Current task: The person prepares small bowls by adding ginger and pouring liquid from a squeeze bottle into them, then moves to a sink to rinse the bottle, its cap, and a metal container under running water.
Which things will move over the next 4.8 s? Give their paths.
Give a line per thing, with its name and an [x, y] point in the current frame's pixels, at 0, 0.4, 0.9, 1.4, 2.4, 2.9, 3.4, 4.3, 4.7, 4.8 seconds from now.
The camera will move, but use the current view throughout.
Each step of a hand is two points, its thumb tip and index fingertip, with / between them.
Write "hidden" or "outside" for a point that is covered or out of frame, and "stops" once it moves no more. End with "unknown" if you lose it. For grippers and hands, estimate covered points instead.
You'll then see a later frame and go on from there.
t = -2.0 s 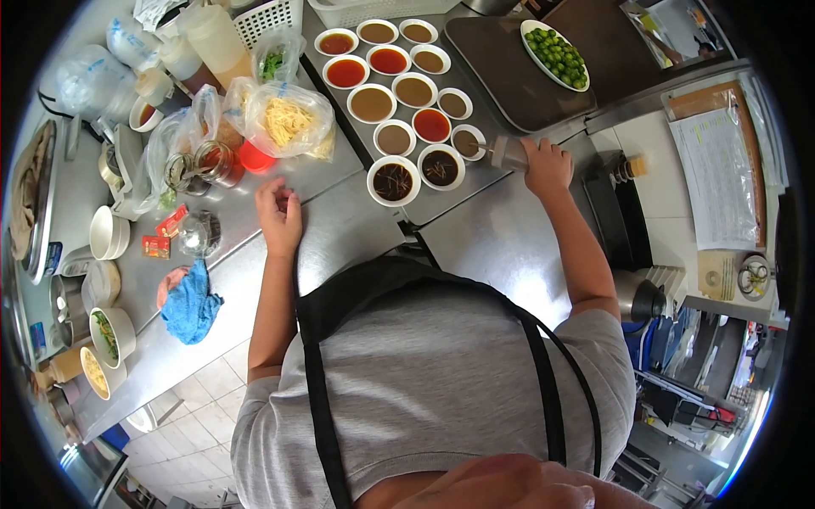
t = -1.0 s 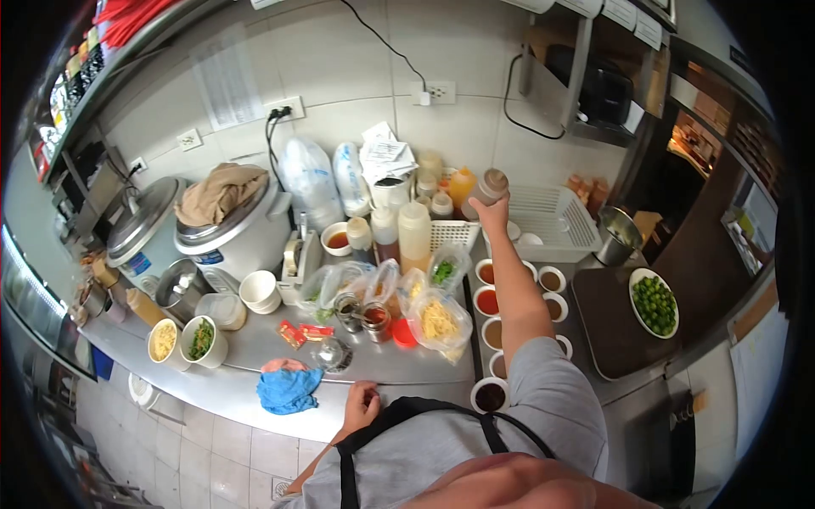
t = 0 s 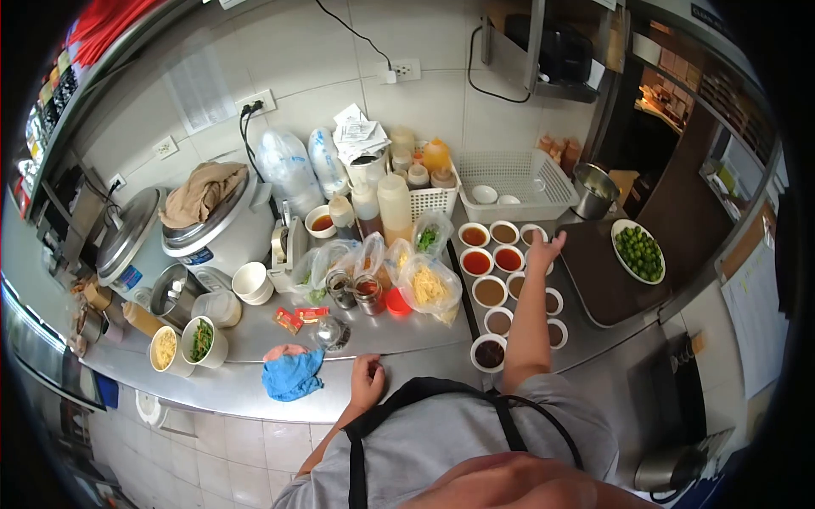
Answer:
left hand: [379, 370]/[378, 359] [381, 371]/[379, 361] [382, 370]/[380, 362] [380, 369]/[379, 363] [392, 376]/[392, 365] stops
right hand: [535, 229]/[561, 233] [475, 257]/[499, 242] [366, 426]/[375, 424] [370, 423]/[379, 423] [358, 414]/[370, 416] [357, 420]/[370, 421] [364, 417]/[378, 418] [352, 415]/[368, 417] stops

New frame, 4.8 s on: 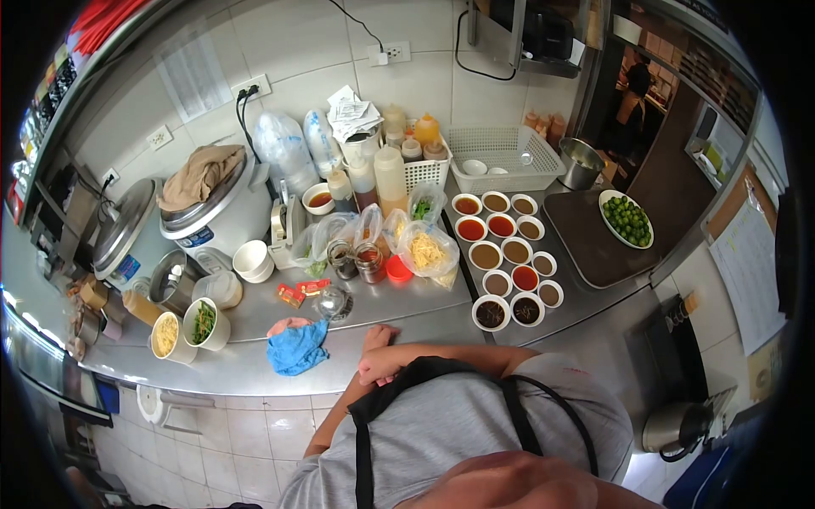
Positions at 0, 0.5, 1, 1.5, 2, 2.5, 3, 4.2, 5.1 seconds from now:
left hand: [397, 341]/[397, 332] [398, 343]/[397, 332] [399, 343]/[399, 332] [400, 343]/[400, 332] [400, 344]/[400, 332] [399, 343]/[399, 333] [399, 343]/[398, 333] [393, 345]/[390, 337] [143, 337]/[133, 346]
right hand: [362, 382]/[377, 384] [368, 382]/[382, 384] [368, 378]/[382, 381] [371, 370]/[383, 376] [371, 368]/[385, 375] [376, 370]/[392, 376] [378, 367]/[396, 376] [383, 356]/[395, 366] [278, 355]/[280, 349]

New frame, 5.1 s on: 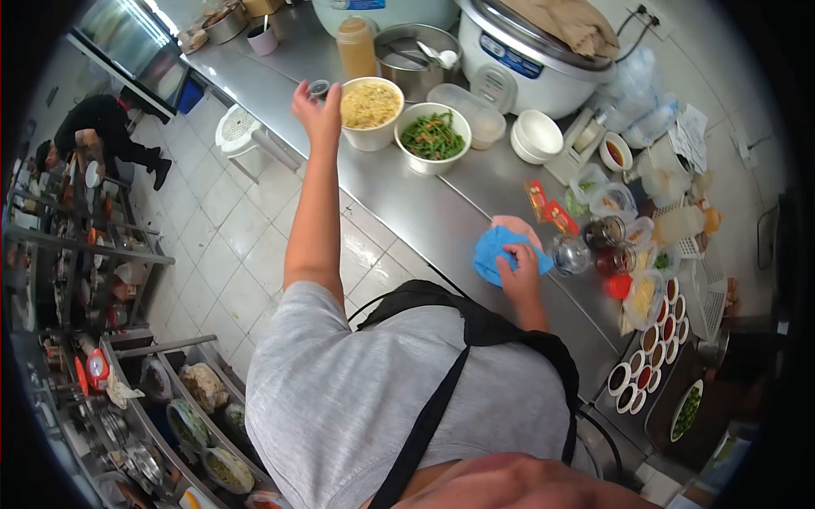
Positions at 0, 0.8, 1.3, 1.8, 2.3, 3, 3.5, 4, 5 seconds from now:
tall squeeze bottle of tan sauce: [358, 53] [260, 35] [250, 188] [152, 216] [111, 166] [100, 148] [100, 149] [111, 110] [99, 106]
translucent nozzle cap: [354, 27] [189, 30] [243, 177] [142, 205] [106, 153] [96, 138] [92, 145] [109, 101] [97, 100]
glass refrigerator door: [127, 48] [127, 48] [127, 48] [127, 48] [127, 48] [127, 48] [127, 48] [162, 38] hidden
left hand: [340, 86]/[306, 84] [238, 23]/[230, 26] [264, 200]/[234, 177] [161, 220]/[151, 212] [117, 164]/[113, 162] [102, 147]/[100, 141] [98, 145]/[97, 148] [111, 106]/[111, 105] [100, 106]/[97, 109]
right hand: [502, 259]/[508, 255] [504, 233]/[508, 230] [281, 208]/[282, 162] [147, 220]/[150, 202] [109, 162]/[110, 154] [100, 138]/[102, 135] [124, 102]/[128, 99] [159, 87]/[163, 87] [98, 101]/[98, 101]

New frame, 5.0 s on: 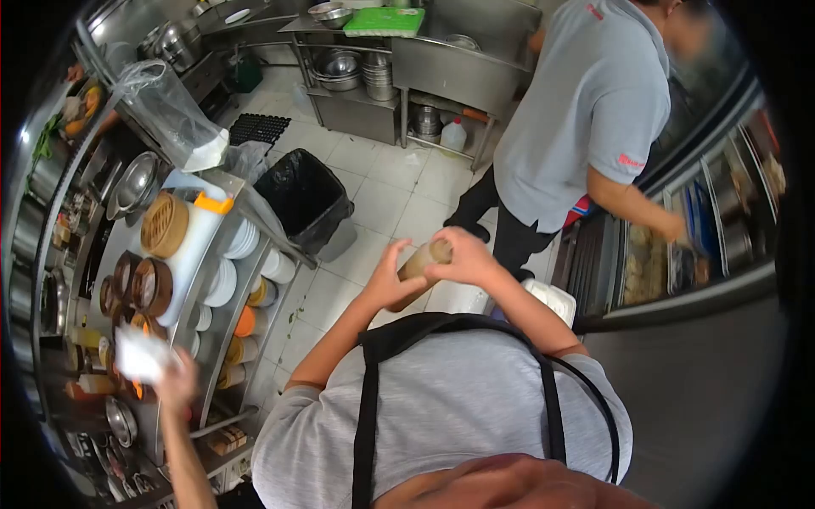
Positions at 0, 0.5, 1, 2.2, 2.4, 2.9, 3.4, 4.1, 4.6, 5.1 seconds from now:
tall squeeze bottle of tan sauce: [415, 274] [368, 118] [342, 32] outside outside outside outside outside [439, 3] [436, 4]
translucent nozzle cap: [441, 251] [393, 93] [371, 15] hidden hidden hidden hidden outside outside outside
left hand: [418, 276]/[403, 242] [331, 139]/[347, 143] [306, 48]/[308, 50] outside outside outside outside outside outside [443, 1]/[432, 1]
right hand: [431, 270]/[438, 238] [384, 93]/[384, 77] [360, 14]/[367, 15] outside outside outside outside outside outside [427, 5]/outside

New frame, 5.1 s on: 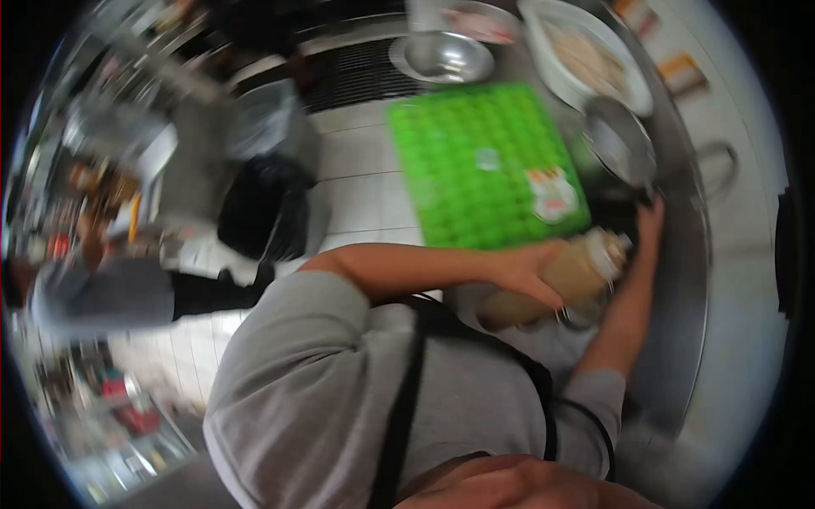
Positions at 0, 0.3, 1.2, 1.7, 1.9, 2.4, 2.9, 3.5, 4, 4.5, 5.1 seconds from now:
tall squeeze bottle of tan sauce: [550, 282] [545, 258] [605, 287] [579, 301] [563, 295] [579, 255] hidden hidden hidden [569, 267] [569, 267]
translucent nozzle cap: [609, 252] [581, 212] [643, 246] [644, 239] [623, 243] [591, 270] [606, 256] hidden hidden hidden [620, 252]
grey-blue scouring pad: hidden [605, 149] [605, 149] [605, 149] [605, 149] [605, 149] [605, 149] [609, 152] [627, 139] [648, 238] [618, 272]
left hand: [556, 308]/[575, 259] [543, 275]/[556, 231] [617, 259]/[622, 283] [618, 273]/[609, 276] [591, 277]/[579, 253] [570, 268]/[577, 240] [609, 251]/[601, 250] [629, 278]/[629, 265] [636, 268]/[637, 263] [627, 247]/[628, 237] [620, 256]/[622, 252]
right hand: [637, 204]/[649, 189] [647, 219]/[647, 212] [647, 242]/[644, 229] [651, 239]/[651, 228] [641, 243]/[627, 233] [606, 268]/[602, 266] [609, 257]/[619, 254] [616, 141]/[626, 156] [625, 146]/[635, 146] [644, 245]/[660, 227] [635, 269]/[631, 261]

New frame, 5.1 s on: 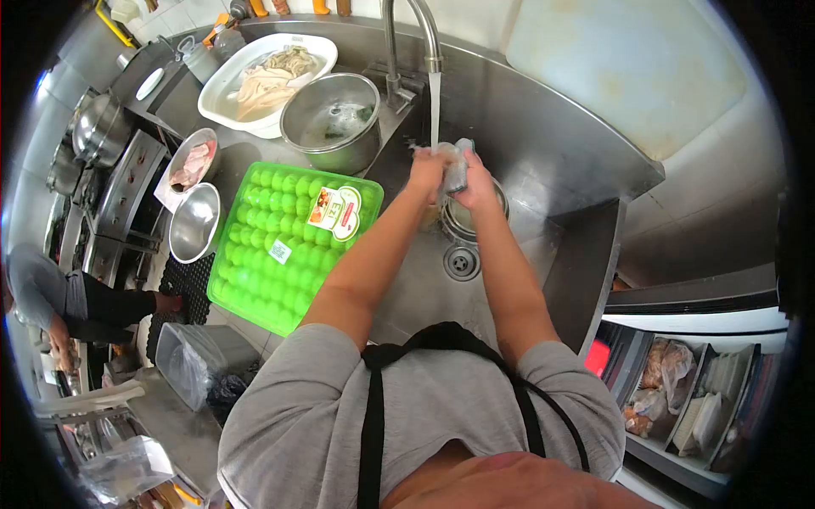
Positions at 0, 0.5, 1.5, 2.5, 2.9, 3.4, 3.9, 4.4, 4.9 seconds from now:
grey-blue scouring pad: [457, 167] [437, 165] [449, 160] [438, 153] [432, 150] [437, 143] [451, 162] [446, 168] [469, 136]
left hand: [444, 157]/[443, 151] [423, 145]/[431, 158] [426, 138]/[443, 148] [439, 150]/[444, 157] [423, 126]/[432, 138] [427, 124]/[440, 131] [431, 134]/[445, 144] [465, 143]/[462, 108] [451, 138]/[451, 144]
right hand: [463, 148]/[457, 146] [440, 168]/[438, 163] [442, 162]/[444, 157] [437, 180]/[435, 171] [426, 164]/[437, 144] [425, 153]/[430, 147] [456, 157]/[455, 151] [450, 167]/[446, 150] [449, 128]/[454, 131]

